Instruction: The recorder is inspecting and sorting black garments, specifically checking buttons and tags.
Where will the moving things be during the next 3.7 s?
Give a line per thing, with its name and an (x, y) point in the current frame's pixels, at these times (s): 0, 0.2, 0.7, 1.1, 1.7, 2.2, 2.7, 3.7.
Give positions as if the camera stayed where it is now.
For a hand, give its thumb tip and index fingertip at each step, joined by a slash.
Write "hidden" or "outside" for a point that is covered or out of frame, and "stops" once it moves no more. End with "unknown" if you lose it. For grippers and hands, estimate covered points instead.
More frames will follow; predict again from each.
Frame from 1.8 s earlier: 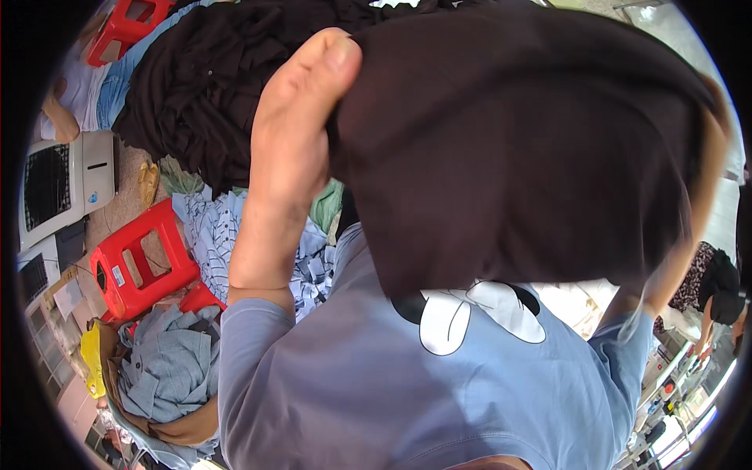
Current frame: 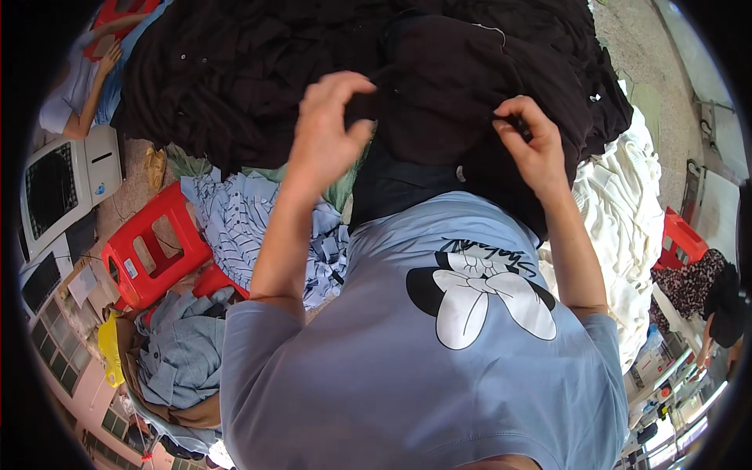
small black thread snips: (517, 125) (480, 166) (510, 143) (497, 136) (489, 137) (490, 136) (498, 133) (473, 127)
left hand: (371, 125)/(378, 104) (470, 128)/(477, 152) (464, 132)/(474, 144) (464, 131)/(472, 144) (465, 131)/(474, 142) (466, 130)/(474, 140) (467, 129)/(475, 139) (429, 119)/(446, 134)
right hand: (501, 126)/(501, 116) (485, 156)/(479, 141) (503, 150)/(509, 130) (498, 145)/(500, 129) (495, 147)/(498, 128) (496, 145)/(499, 128) (498, 142)/(501, 126) (470, 138)/(477, 120)

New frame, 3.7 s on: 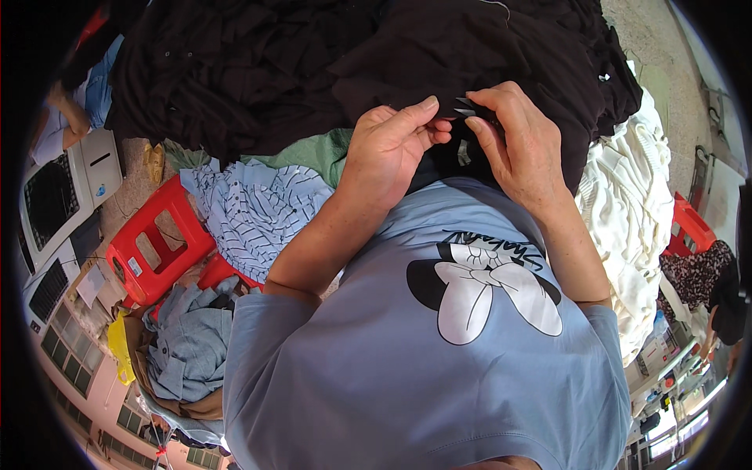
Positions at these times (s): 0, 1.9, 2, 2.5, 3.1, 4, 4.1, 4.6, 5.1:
black buttoned garment: (470, 61) (463, 60) (463, 59) (461, 57) (464, 54) (462, 54) (463, 53) (450, 77) (445, 81)
small black thread snips: (474, 108) (464, 106) (451, 100) (469, 91) (443, 95) (450, 93) (447, 96) (511, 54) (426, 75)
left hand: (425, 100)/(445, 116) (391, 101)/(401, 102) (394, 105)/(402, 104) (395, 102)/(400, 97) (413, 99)/(419, 97) (412, 101)/(421, 99) (413, 100)/(421, 96) (376, 127)/(379, 119) (331, 130)/(335, 100)
right hand: (471, 119)/(478, 101) (456, 120)/(464, 103) (448, 111)/(455, 96) (468, 100)/(477, 89) (445, 104)/(457, 95) (446, 103)/(456, 97) (446, 103)/(455, 97) (482, 58)/(505, 38) (435, 88)/(433, 62)

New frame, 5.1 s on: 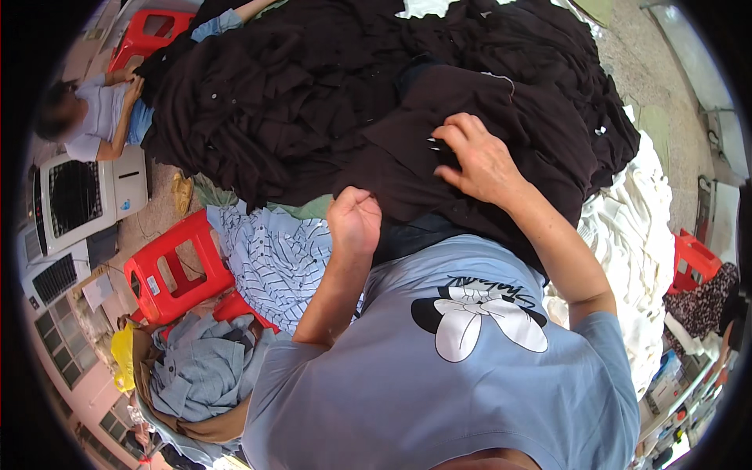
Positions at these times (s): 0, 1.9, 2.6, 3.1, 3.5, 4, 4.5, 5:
black buttoned garment: (458, 147) hidden (349, 26) stops
black buttoned garment: hidden hidden (438, 50) (505, 64) (574, 177) (606, 230) (545, 169) (543, 163)
small black thread snips: (441, 145) (555, 153) (560, 154) (609, 184) (654, 220) (624, 228) (606, 233) (551, 209)
right hand: (448, 157)/(446, 133) (541, 148)/(536, 136) (549, 147)/(547, 138) (537, 125)/(563, 93) (650, 228)/(625, 234) (647, 283)/(650, 267) (600, 234)/(605, 218) (541, 221)/(551, 206)

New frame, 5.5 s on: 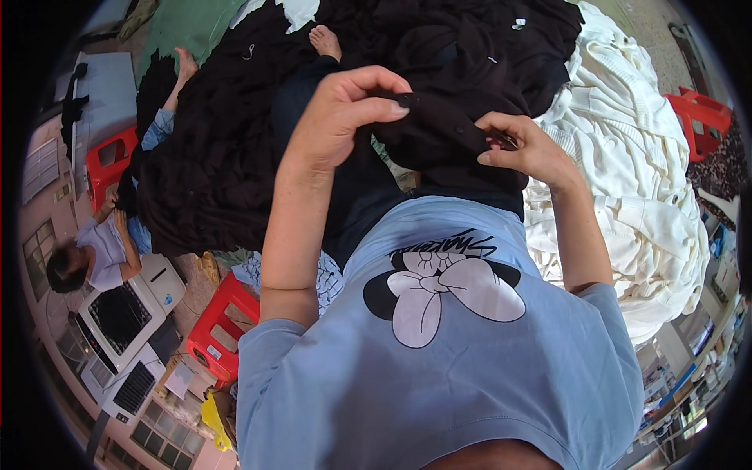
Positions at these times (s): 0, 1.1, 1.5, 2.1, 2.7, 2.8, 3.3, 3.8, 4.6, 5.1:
black buttoned garment: (444, 100) (449, 82) stops
small black thread snips: (499, 140) (474, 150) (490, 126) (475, 115) (478, 118) (478, 119) (479, 119) (487, 116) stops
left hand: (400, 112)/(407, 94) (453, 96)/(460, 112) (449, 111)/(451, 119) (458, 116)/(459, 124) (460, 114)/(461, 125) (461, 114)/(462, 125) (461, 114)/(464, 124) (464, 114)/(465, 124) (450, 110)/(467, 121) (456, 111)/(472, 122)
right hand: (482, 162)/(483, 144) (481, 137)/(473, 126) (480, 135)/(488, 118) (480, 127)/(481, 105) (484, 130)/(485, 107) (482, 130)/(483, 107) (484, 130)/(484, 109) (485, 129)/(489, 105) (489, 128)/(496, 107) (484, 123)/(489, 106)

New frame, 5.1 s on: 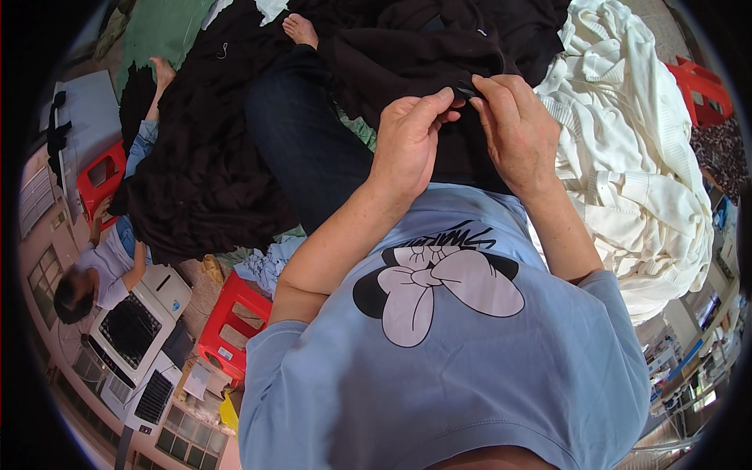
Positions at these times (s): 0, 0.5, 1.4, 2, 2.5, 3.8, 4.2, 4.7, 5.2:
small black thread snips: (471, 92) (474, 92) (478, 92) (502, 97) (481, 116) (480, 101) (493, 113) (505, 99) (488, 99)
left hand: (442, 91)/(460, 102) (446, 91)/(463, 101) (446, 93)/(464, 101) (449, 96)/(463, 107) (452, 98)/(466, 109) (453, 99)/(467, 109) (452, 94)/(467, 109) (435, 99)/(442, 94) (445, 102)/(450, 99)
right hand: (475, 102)/(479, 84) (480, 102)/(483, 87) (482, 102)/(485, 88) (495, 100)/(491, 82) (485, 110)/(480, 94) (482, 107)/(489, 97) (486, 120)/(483, 96) (499, 111)/(499, 90) (484, 111)/(482, 83)

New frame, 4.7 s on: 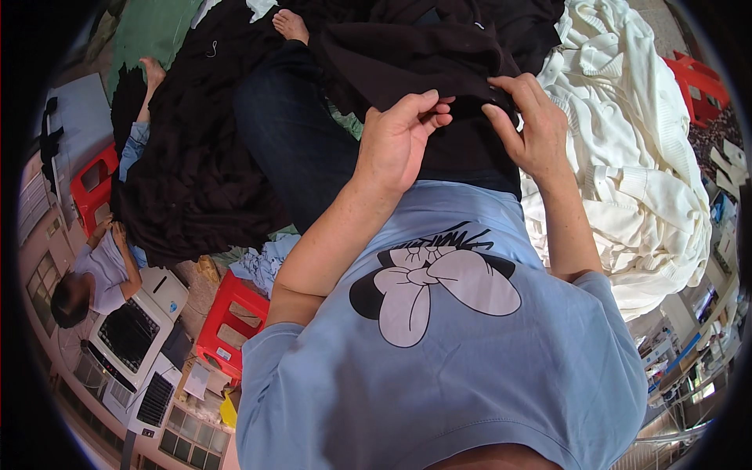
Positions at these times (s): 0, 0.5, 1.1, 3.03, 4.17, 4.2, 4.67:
black buttoned garment: (423, 61) (422, 59) (427, 53) (427, 61) (409, 50) (406, 47) (316, 46)
small black thread snips: (502, 94) (484, 94) (470, 82) (473, 100) (470, 91) (466, 101) (524, 111)
left hand: (429, 94)/(436, 89) (439, 98)/(445, 95) (437, 85)/(434, 78) (452, 98)/(457, 99) (419, 87)/(436, 94) (417, 78)/(437, 90) (152, 70)/(164, 50)
right hand: (495, 106)/(496, 85) (480, 107)/(479, 78) (473, 93)/(480, 78) (480, 105)/(486, 95) (452, 86)/(453, 74) (447, 102)/(448, 87) (506, 95)/(500, 86)

